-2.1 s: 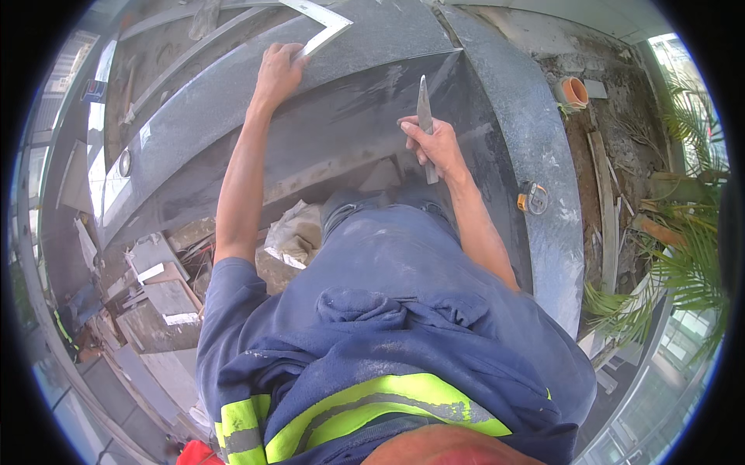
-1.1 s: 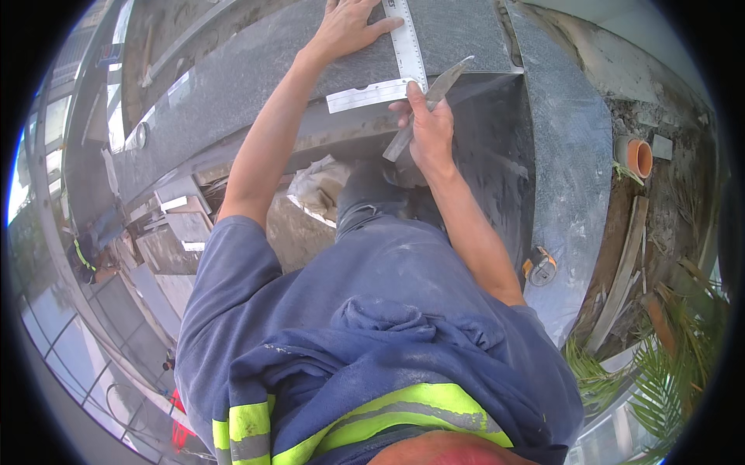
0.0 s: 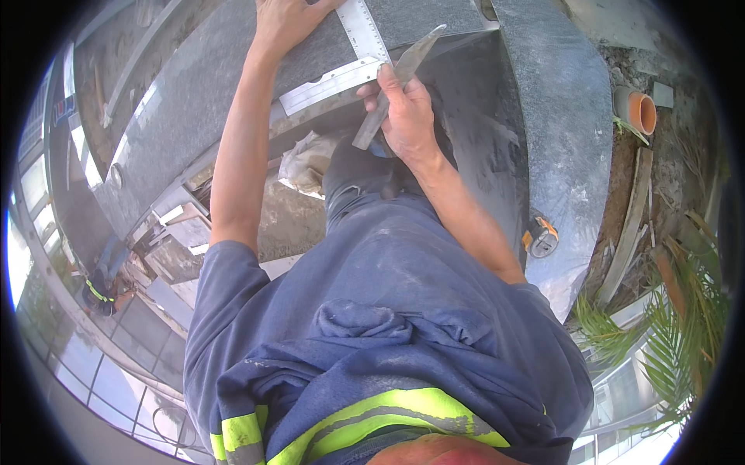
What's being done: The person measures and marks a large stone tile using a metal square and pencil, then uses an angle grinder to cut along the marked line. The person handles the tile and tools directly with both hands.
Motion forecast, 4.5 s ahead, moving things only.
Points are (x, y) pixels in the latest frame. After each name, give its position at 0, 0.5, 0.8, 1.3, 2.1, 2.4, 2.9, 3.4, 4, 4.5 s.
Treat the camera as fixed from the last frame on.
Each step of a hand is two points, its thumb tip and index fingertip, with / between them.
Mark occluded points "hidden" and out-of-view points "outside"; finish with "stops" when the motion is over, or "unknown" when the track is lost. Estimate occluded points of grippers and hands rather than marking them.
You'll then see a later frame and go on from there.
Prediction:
metal L-shaped square: (368, 42) (368, 41) (367, 34) (366, 37) (367, 27) (365, 19) (373, 16) (376, 23) (373, 31) (374, 23)
pointed flat metal marking blade: (395, 85) (395, 85) (395, 87) (395, 87) (482, 67) outside outside outside (456, 92) outside
left hand: outside outside (350, 7)/outside (355, 29)/outside (360, 34)/outside (362, 32)/outside (366, 32)/outside stops
right hand: (385, 67)/(368, 71) (388, 63)/(370, 65) (387, 64)/(371, 66) (386, 66)/(371, 70) (471, 46)/(464, 28) outside outside outside (439, 78)/(424, 76) outside

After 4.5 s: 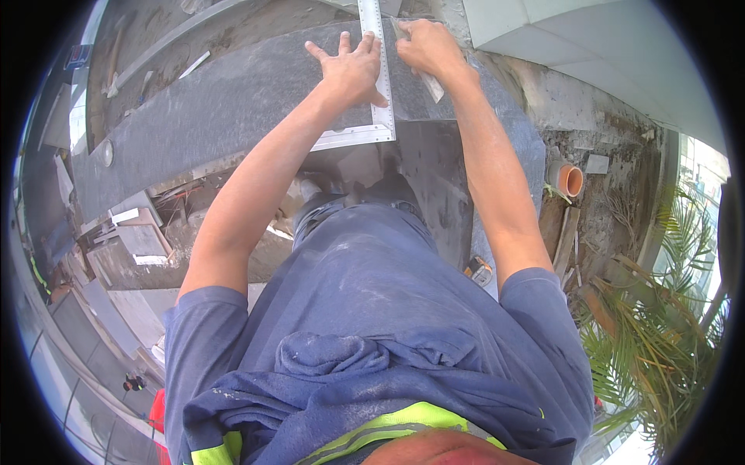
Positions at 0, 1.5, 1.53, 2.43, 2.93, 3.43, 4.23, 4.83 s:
metal L-shaped square: (383, 95) (381, 99) (380, 100) (382, 92) (382, 97) (380, 89) (472, 174) (542, 200)
pointed flat metal marking blade: (417, 60) (406, 56) (405, 56) (405, 57) (437, 237) (402, 143) (473, 211) hidden
left hand: (376, 103)/(375, 40) (374, 107)/(370, 44) (373, 106)/(370, 44) (375, 101)/(374, 37) (377, 97)/(371, 33) (377, 100)/(366, 39) (394, 214)/(420, 200) (351, 162)/(360, 149)
right hand: (406, 43)/(403, 25) (387, 39)/(391, 35) (384, 39)/(392, 39) (394, 41)/(390, 35) (425, 228)/(419, 205) (381, 126)/(404, 118) (458, 189)/(480, 180) (535, 195)/(555, 187)

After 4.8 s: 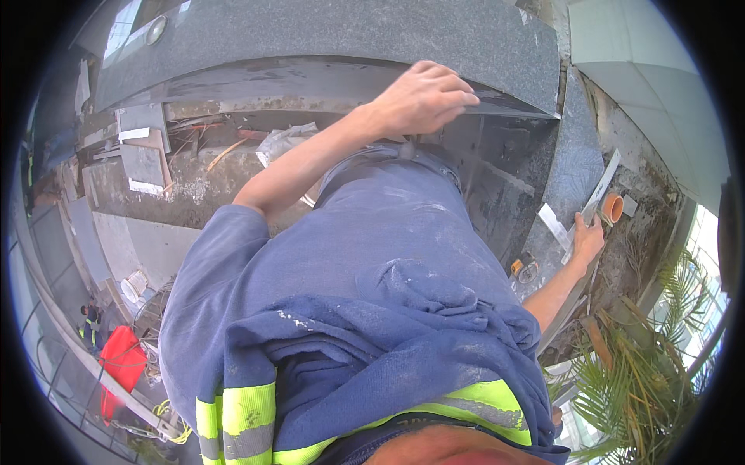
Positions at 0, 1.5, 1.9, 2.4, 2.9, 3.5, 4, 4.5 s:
metal L-shaped square: (581, 223) (589, 166) stops
pointed flat metal marking blade: hidden (539, 65) (546, 67) (546, 67) (481, 3) outside outside outside
rectangular light grey tile offcut: outside outside outside outside (513, 7) outside outside outside
left hand: (461, 111)/(476, 102) outside outside outside outside outside outside outside
right hand: (580, 216)/(595, 214) (540, 47)/(538, 50) (539, 51)/(540, 56) (536, 52)/(538, 57) outside outside outside outside

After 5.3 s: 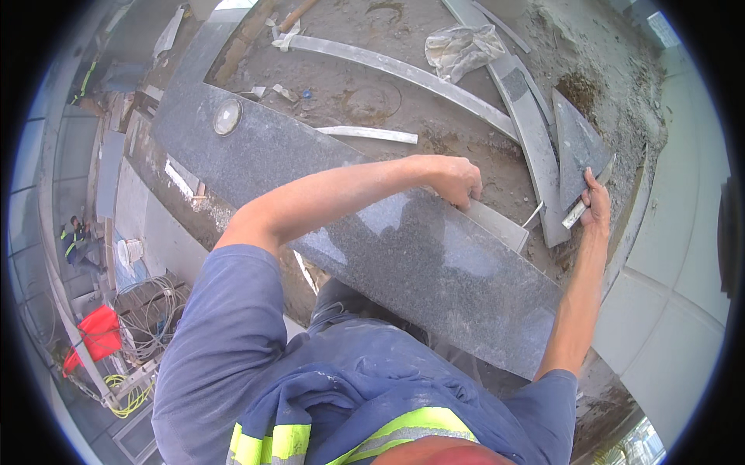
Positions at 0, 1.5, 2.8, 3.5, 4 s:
pointed flat metal marking blade: (590, 191) (528, 220) (531, 218) (533, 211) (533, 210)
small stone chip: hidden hidden (503, 219) (517, 228) (516, 228)
rectangular light grey tile offcut: (494, 223) (540, 263) stops
triangular dark granite offcut: (577, 146) (504, 217) (515, 227) (518, 238) (519, 233)
left hand: (462, 206)/(470, 201) (476, 214)/(484, 196) (500, 227)/(507, 214) (520, 229)/(525, 218) (515, 230)/(524, 211)
right hand: (588, 170)/(586, 171) (522, 244)/(524, 227) (524, 243)/(526, 229) (523, 231)/(524, 223) (523, 230)/(525, 220)

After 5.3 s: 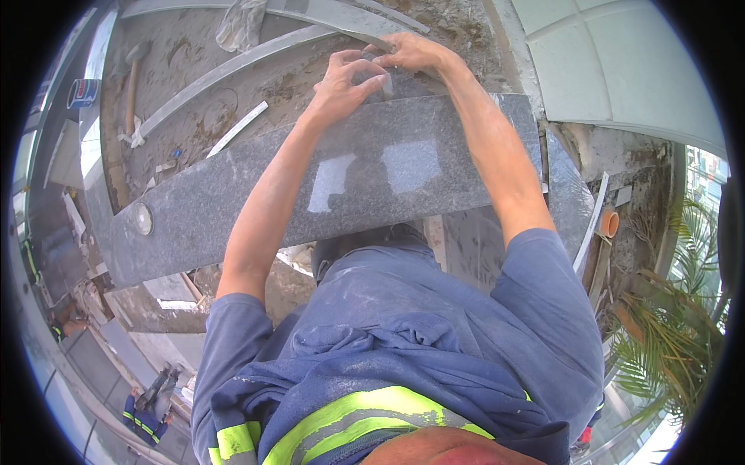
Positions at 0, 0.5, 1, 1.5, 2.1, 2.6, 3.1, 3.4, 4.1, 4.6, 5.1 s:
pointed flat metal marking blade: (378, 43) (438, 102) (426, 119) (423, 112) hidden hidden hidden hidden hidden hidden hidden
triangular dark granite offcut: (398, 84) (385, 83) (382, 83) (371, 81) hidden hidden hidden hidden hidden (378, 89) hidden
left hand: (382, 80)/(379, 71) (381, 73)/(366, 51) (381, 82)/(351, 52) (387, 113)/(348, 57) (404, 108)/(371, 59) (153, 221)/(123, 260) (158, 419)/(171, 437) (162, 430)/(173, 441) (183, 247)/(172, 236) (327, 145)/(322, 116) (343, 89)/(335, 65)
right hand: (374, 62)/(366, 48) (414, 84)/(416, 92) (407, 104)/(408, 116) (405, 100)/(412, 113) (403, 67)/(407, 57) (393, 16)/(399, 12) (311, 29)/(303, 26) (300, 31)/(292, 27) (283, 50)/(274, 43) (402, 203)/(399, 189) (491, 312)/(496, 301)

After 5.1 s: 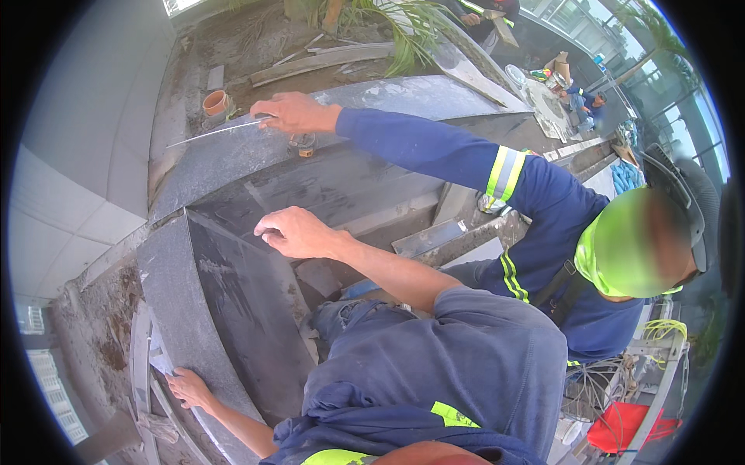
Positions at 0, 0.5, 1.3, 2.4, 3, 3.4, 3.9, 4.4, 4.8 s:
orange angle grinder: (635, 288) (635, 288) (635, 288) (635, 288) (635, 288) (635, 288) (635, 288) (635, 275) (651, 244)
left hand: (176, 369)/(167, 373) (171, 363)/(166, 367) (176, 348)/(167, 350) (423, 293)/(425, 297) (412, 230)/(408, 228) (464, 256)/(462, 255) (537, 249)/(533, 248) (545, 243)/(541, 242) (572, 227)/(570, 221)
right hand: (269, 237)/(261, 233) (287, 231)/(274, 200) (324, 277)/(316, 276) (400, 393)/(395, 385) (456, 378)/(458, 375) (525, 339)/(520, 341) (608, 293)/(613, 293) (627, 283)/(633, 286) (650, 237)/(654, 238)

